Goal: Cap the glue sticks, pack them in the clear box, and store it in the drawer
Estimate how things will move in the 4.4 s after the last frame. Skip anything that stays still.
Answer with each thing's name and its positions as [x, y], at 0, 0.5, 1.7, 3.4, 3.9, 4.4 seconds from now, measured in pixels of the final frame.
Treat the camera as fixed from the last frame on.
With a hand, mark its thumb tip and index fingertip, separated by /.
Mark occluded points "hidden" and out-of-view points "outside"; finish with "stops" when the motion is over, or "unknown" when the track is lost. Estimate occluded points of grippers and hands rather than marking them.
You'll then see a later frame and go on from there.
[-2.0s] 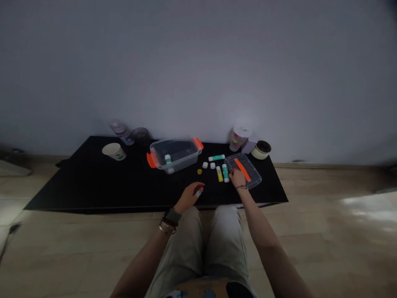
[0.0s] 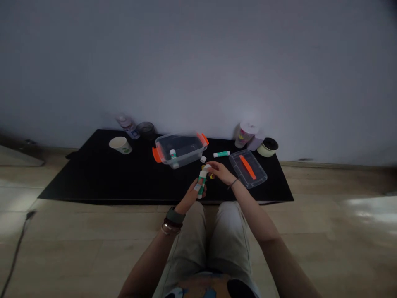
green glue stick: [202, 183] [210, 191] [218, 194] [194, 168] [183, 149] hidden
white glue cap: [208, 167] [222, 185] [230, 190] [198, 157] [183, 138] hidden
left hand: [203, 179]/[206, 182] [212, 187]/[212, 190] [220, 187]/[222, 193] [197, 164]/[197, 165] [185, 143]/[178, 139] unknown
right hand: [206, 168]/[205, 165] [211, 181]/[214, 179] [220, 173]/[221, 180] [220, 176]/[215, 177] [216, 188]/[214, 192] [211, 194]/[211, 196]

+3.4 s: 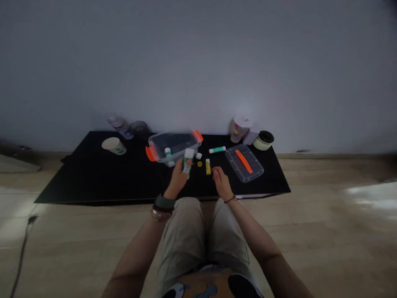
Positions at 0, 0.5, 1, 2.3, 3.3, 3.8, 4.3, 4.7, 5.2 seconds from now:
green glue stick: [187, 165] [177, 147] hidden [172, 155] stops
green glue stick: [217, 150] [217, 150] [217, 150] [217, 150] [214, 151] [213, 151] [211, 171] [212, 173] [211, 180]
white glue cap: [189, 153] [175, 136] hidden [170, 149] stops
white glue cap: [199, 156] [199, 156] [199, 156] [199, 156] [190, 165] [191, 165] [198, 165] [200, 165] [202, 172]
left hand: [190, 161]/[191, 162] [178, 141]/[172, 137] unknown
right hand: [214, 171]/[210, 173] [212, 184]/[210, 188] [207, 190]/[207, 192] [201, 158]/[203, 155] [216, 152]/[214, 147] [214, 155]/[215, 152] [209, 176]/[208, 167] [210, 178]/[209, 168] [205, 185]/[208, 178]

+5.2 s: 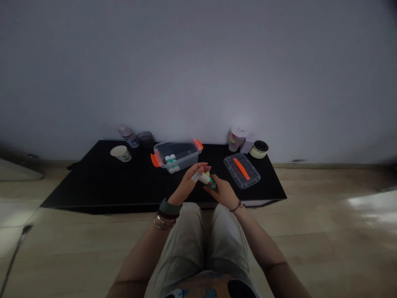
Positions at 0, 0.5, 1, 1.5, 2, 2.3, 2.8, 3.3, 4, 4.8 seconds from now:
green glue stick: [210, 182] [208, 185] [212, 182] [214, 182] [213, 181] [210, 185] [187, 149] [180, 157] stops
white glue cap: [202, 176] [205, 177] [208, 177] [210, 175] [210, 174] [207, 176] [180, 141] [179, 152] stops
left hand: [204, 169]/[208, 166] [210, 168]/[220, 168] [208, 165]/[216, 164] [213, 173]/[218, 176] [212, 174]/[216, 169] [208, 175]/[213, 171] [184, 144]/[180, 137] [181, 155]/[178, 153] [180, 154]/[179, 150] [200, 176]/[201, 170]
right hand: [204, 188]/[207, 182] [206, 188]/[208, 183] [208, 185]/[211, 181] [204, 190]/[210, 191] [204, 185]/[210, 187] [201, 190]/[206, 191] [206, 179]/[208, 174] [207, 188]/[207, 185] [209, 189]/[209, 188] [205, 175]/[210, 172]

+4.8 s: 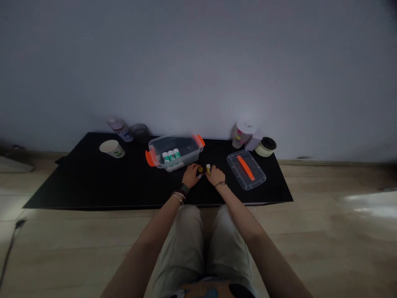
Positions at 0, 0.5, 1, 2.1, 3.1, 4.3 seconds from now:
yellow glue stick: [208, 170] [209, 173] [214, 175] [212, 187] [219, 189] [215, 190]
yellow glue cap: [200, 170] [202, 171] [207, 175] hidden [215, 181] hidden
left hand: [201, 174]/[202, 168] [202, 174]/[204, 170] [211, 177]/[212, 172] [217, 163]/[231, 168] [219, 180]/[222, 179] [211, 192]/[213, 187]
right hand: [206, 173]/[212, 170] [211, 177]/[211, 172] [215, 178]/[213, 172] [212, 190]/[214, 187] [210, 193]/[214, 195] [217, 194]/[218, 191]

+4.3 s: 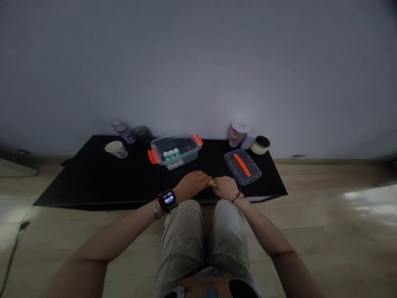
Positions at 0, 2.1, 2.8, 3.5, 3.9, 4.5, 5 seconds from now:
yellow glue stick: [213, 184] [207, 165] [206, 170] [217, 172] stops
clear box with orange latches: [176, 151] [202, 165] [201, 164] [205, 166] stops
clear lid with orange handle: [243, 166] [243, 166] [243, 166] [244, 166] [247, 161] [210, 161] [204, 163]
left hand: [209, 185]/[210, 181] [192, 182]/[198, 181] [195, 182]/[196, 181] [197, 179]/[197, 182] [197, 179]/[197, 181] [177, 162]/[181, 157] [186, 161]/[181, 153]
right hand: [214, 187]/[215, 185] [204, 167]/[207, 164] [201, 163]/[202, 157] [242, 169]/[246, 165] [250, 166]/[253, 166] [219, 167]/[218, 161] [217, 159]/[218, 152]

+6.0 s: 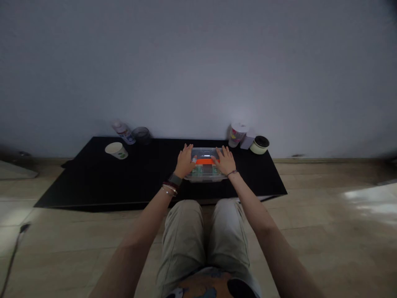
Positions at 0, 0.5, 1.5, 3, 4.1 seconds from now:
right hand: [211, 157]/[216, 148] [210, 158]/[216, 148] [224, 155]/[229, 154] [224, 155]/[226, 152] [240, 174]/[236, 174]

